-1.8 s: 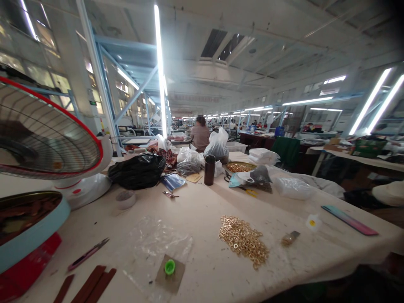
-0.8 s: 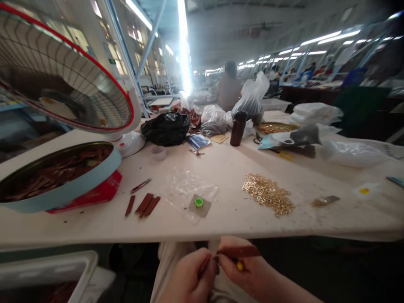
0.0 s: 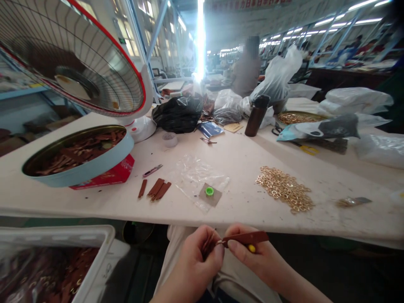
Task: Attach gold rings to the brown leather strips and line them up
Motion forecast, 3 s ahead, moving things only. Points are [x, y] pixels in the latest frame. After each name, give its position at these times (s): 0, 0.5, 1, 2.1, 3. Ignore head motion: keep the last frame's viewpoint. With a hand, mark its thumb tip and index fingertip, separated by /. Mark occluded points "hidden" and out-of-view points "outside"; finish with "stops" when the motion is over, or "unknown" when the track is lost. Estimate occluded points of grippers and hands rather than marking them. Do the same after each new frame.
yellow-handled awl: [252, 248] [244, 245] [237, 241] [224, 222] [224, 246]
brown leather strip: [247, 238] [240, 234] [236, 231] [140, 194] [147, 186]
left hand: [225, 247]/[218, 251] [220, 245]/[210, 251] [214, 242]/[206, 247] [149, 199]/[147, 205] [197, 210]/[204, 211]
right hand: [227, 242]/[227, 250] [220, 243]/[223, 248] [213, 240]/[218, 244] [207, 216]/[205, 222] [204, 239]/[198, 244]

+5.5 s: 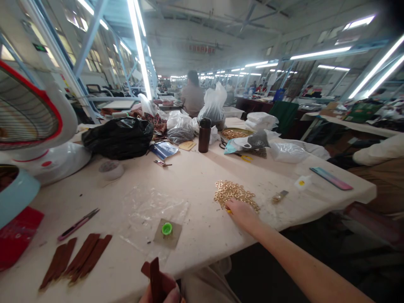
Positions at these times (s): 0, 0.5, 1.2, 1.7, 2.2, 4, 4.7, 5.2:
yellow-handled awl: [230, 212] [231, 213] [217, 288] [207, 293] [206, 292] outside outside outside
brown leather strip: hidden hidden [137, 298] outside outside outside [141, 301] [163, 293]
gold ring: hidden hidden [192, 300] outside [179, 297] outside outside hidden
right hand: [231, 210]/[228, 211] [230, 212]/[228, 212] [192, 299]/[197, 291] outside/[184, 297] [181, 295]/outside outside outside outside

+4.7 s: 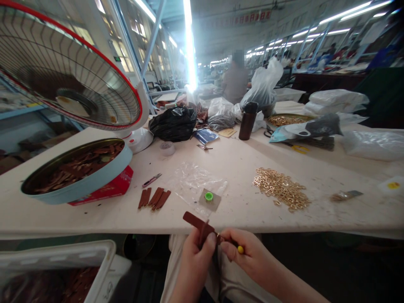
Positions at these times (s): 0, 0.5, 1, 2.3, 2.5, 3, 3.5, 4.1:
yellow-handled awl: [240, 249] [243, 247] [245, 242] [246, 250] [245, 246] [252, 232] [244, 193] [224, 189]
brown leather strip: [198, 223] [212, 222] [226, 222] [235, 226] [235, 223] [223, 222] [203, 210] [198, 203]
brown leather strip: [203, 234] [211, 242] [218, 243] [217, 239] [218, 242] [203, 231] [186, 220] [183, 213]
left hand: [215, 238]/[215, 234] [221, 239]/[223, 241] [231, 246]/[228, 249] [225, 241]/[225, 247] [225, 242]/[227, 245] [218, 237]/[214, 241] [197, 222]/[195, 226] [194, 212]/[192, 218]
right hand: [221, 244]/[222, 252] [222, 243]/[228, 251] [227, 234]/[229, 243] [228, 239]/[222, 241] [226, 234]/[222, 238] [252, 210]/[241, 220] [238, 183]/[235, 194] [215, 183]/[218, 192]

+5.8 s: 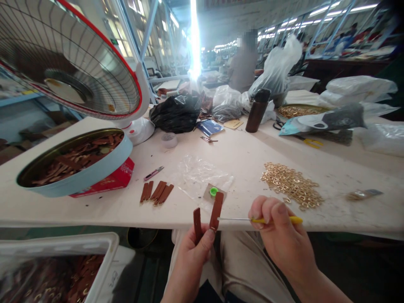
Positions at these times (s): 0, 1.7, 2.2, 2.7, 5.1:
yellow-handled awl: [268, 221] [261, 280] outside outside [304, 211]
brown leather strip: [217, 211] [247, 251] [268, 287] [253, 285] [161, 189]
brown leather strip: [198, 225] [215, 266] [215, 301] [197, 297] hidden
gold ring: [213, 230] hidden hidden outside [160, 199]
left hand: [213, 229]/[211, 231] [231, 281]/[225, 284] outside outside unknown
right hand: [281, 203]/[272, 228] [233, 281]/[227, 277] outside outside [295, 209]/[294, 210]

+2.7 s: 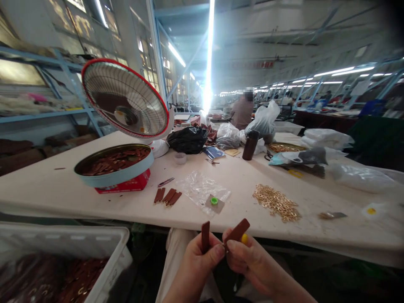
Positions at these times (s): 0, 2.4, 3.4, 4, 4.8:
yellow-handled awl: [244, 242] [283, 218] [243, 240] [245, 239] [245, 235]
brown leather strip: [237, 231] [175, 191] stops
brown leather strip: [205, 237] hidden [214, 216] [218, 218] [216, 224]
gold ring: [225, 247] [174, 197] stops
gold ring: hidden [274, 214] [232, 230] [233, 238] [232, 224]
right hand: [230, 243]/[227, 243] [277, 217]/[277, 218] [239, 232]/[237, 238] [236, 238]/[240, 243] [235, 225]/[233, 231]

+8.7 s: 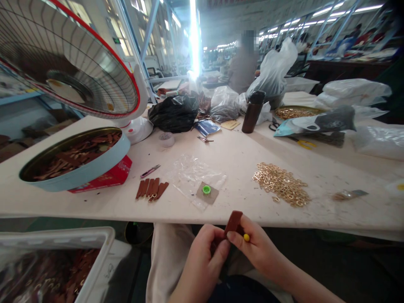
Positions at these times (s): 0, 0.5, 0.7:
yellow-handled awl: [246, 237] [245, 239] [247, 246]

